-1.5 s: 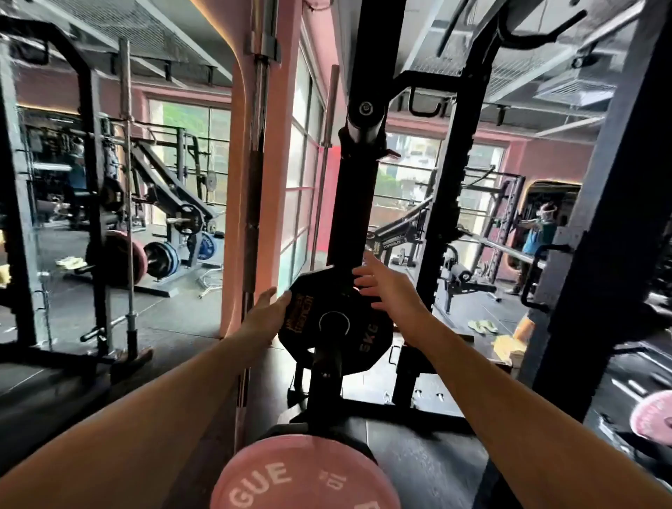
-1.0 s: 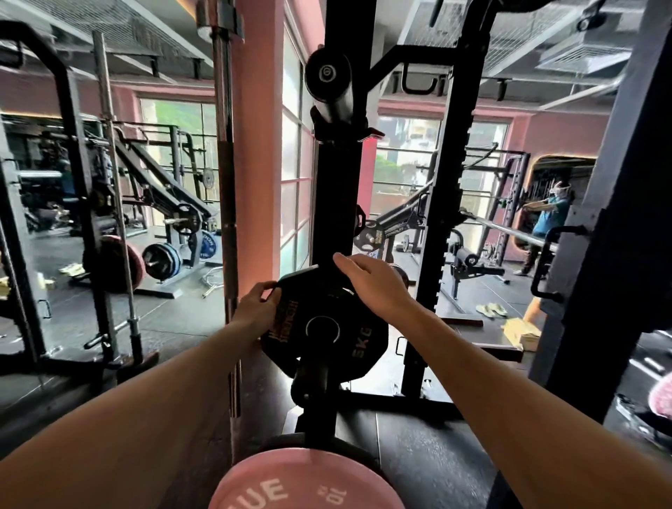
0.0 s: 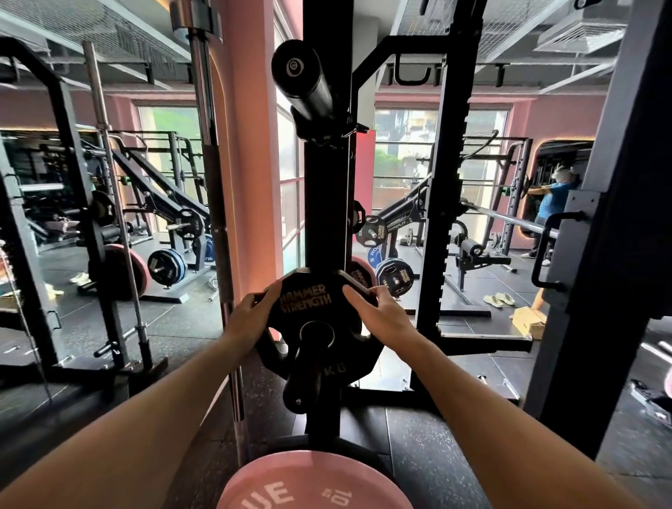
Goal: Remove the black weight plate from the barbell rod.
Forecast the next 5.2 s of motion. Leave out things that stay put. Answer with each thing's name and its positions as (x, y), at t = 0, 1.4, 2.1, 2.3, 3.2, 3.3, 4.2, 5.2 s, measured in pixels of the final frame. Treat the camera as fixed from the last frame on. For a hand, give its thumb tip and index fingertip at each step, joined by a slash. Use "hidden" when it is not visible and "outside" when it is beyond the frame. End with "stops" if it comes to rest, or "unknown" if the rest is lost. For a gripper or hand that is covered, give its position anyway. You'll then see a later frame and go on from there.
black 5 kg Hammer Strength weight plate: (317, 334) outside hidden hidden hidden hidden outside outside
left hand: (278, 281)/(277, 306) (455, 427)/(408, 462) unknown
right hand: (346, 287)/(357, 299) (659, 499)/outside unknown

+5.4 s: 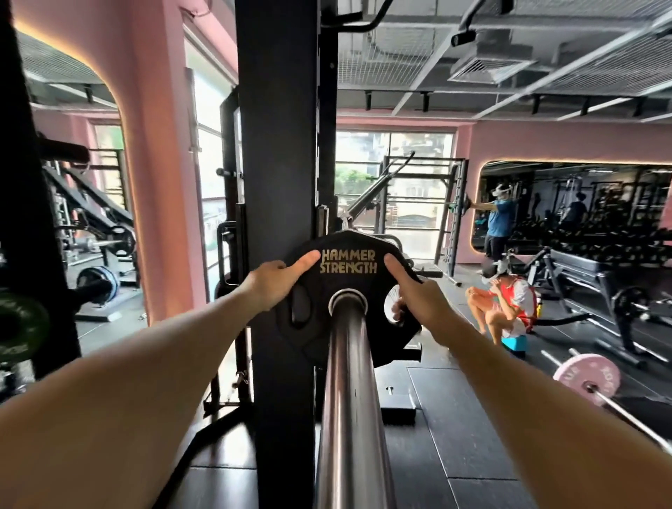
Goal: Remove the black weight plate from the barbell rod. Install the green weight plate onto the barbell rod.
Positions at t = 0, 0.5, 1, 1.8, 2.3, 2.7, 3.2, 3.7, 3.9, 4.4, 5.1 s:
green Rogue weight plate: (15, 327) (15, 327) (15, 327) (15, 327) (8, 325) (30, 326) outside outside outside hidden outside
left hand: (316, 249)/(300, 281) (180, 277)/(157, 278) outside outside outside outside/(2, 307) outside outside outside unknown
right hand: (383, 257)/(393, 296) (269, 259)/(283, 256) outside outside (2, 316)/(30, 298) (8, 315)/(47, 298) outside outside outside unknown

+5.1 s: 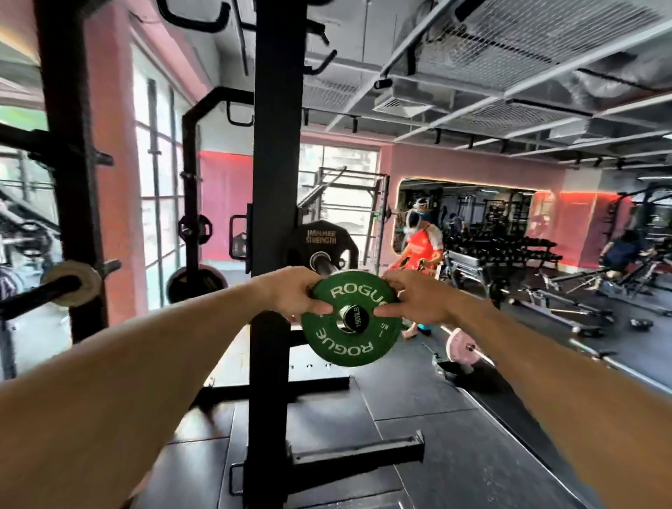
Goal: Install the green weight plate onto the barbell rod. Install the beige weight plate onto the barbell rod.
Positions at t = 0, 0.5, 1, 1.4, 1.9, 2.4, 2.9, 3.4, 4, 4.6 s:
green Rogue weight plate: (352, 318) (352, 312) (336, 284) (326, 271) (325, 264) stops
left hand: (328, 308)/(326, 304) (332, 305)/(331, 298) (323, 276)/(315, 271) (316, 264)/(305, 254) (311, 263)/(301, 238) (309, 261)/(297, 241) (268, 240)/(264, 224) outside outside (29, 281)/(33, 266)
right hand: (374, 313)/(373, 294) (374, 304)/(371, 285) (353, 285)/(356, 272) (341, 270)/(345, 259) (336, 264)/(343, 248) (333, 261)/(345, 237) (307, 234)/(310, 226) (138, 301)/(140, 287) (75, 289)/(80, 279) (99, 275)/(107, 267)

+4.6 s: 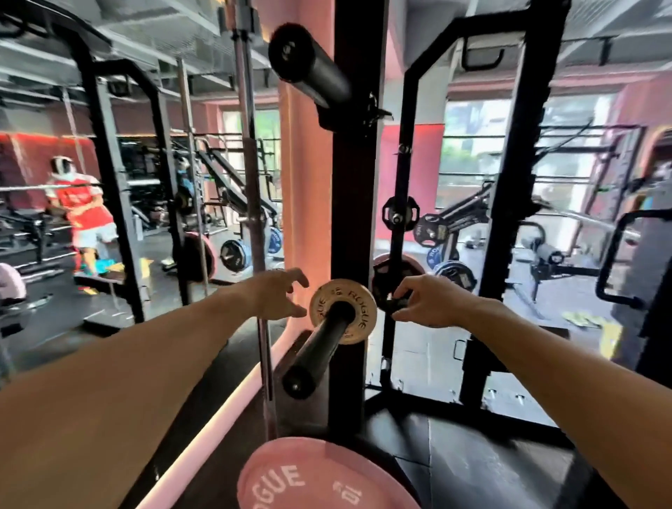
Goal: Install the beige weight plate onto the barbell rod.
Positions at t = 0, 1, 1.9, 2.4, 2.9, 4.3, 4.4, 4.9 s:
small beige Rogue weight plate: (343, 312) (317, 362) hidden hidden hidden hidden hidden outside
left hand: (307, 314)/(307, 288) (294, 349)/(284, 349) unknown
right hand: (392, 316)/(394, 298) (329, 356)/(344, 347) unknown

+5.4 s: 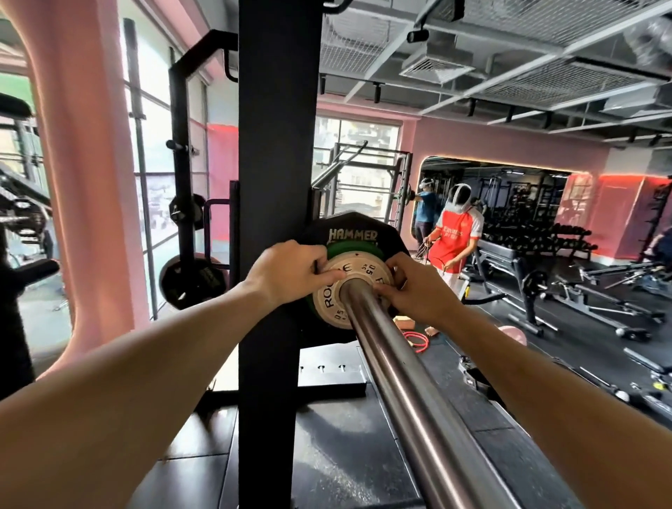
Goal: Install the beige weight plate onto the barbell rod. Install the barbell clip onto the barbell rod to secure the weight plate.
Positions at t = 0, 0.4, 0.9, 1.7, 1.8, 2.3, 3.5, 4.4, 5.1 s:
left hand: (343, 273)/(309, 275) (344, 273)/(299, 268) (339, 279)/(318, 274) outside outside unknown
right hand: (375, 287)/(385, 273) (370, 285)/(392, 262) (379, 275)/(386, 254) (19, 271)/(54, 244) outside outside outside outside outside

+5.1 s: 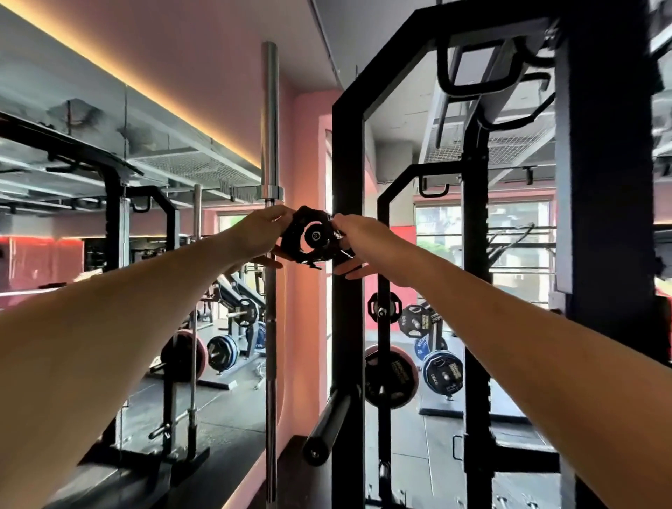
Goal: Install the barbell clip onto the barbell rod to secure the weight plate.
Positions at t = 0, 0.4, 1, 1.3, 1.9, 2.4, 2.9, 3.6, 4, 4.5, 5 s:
black barbell clip: (314, 237) (332, 282) outside hidden hidden outside outside outside outside outside outside
left hand: (289, 215)/(302, 223) (311, 261)/(327, 268) outside unknown
right hand: (337, 218)/(328, 230) (370, 257)/(363, 273) outside unknown

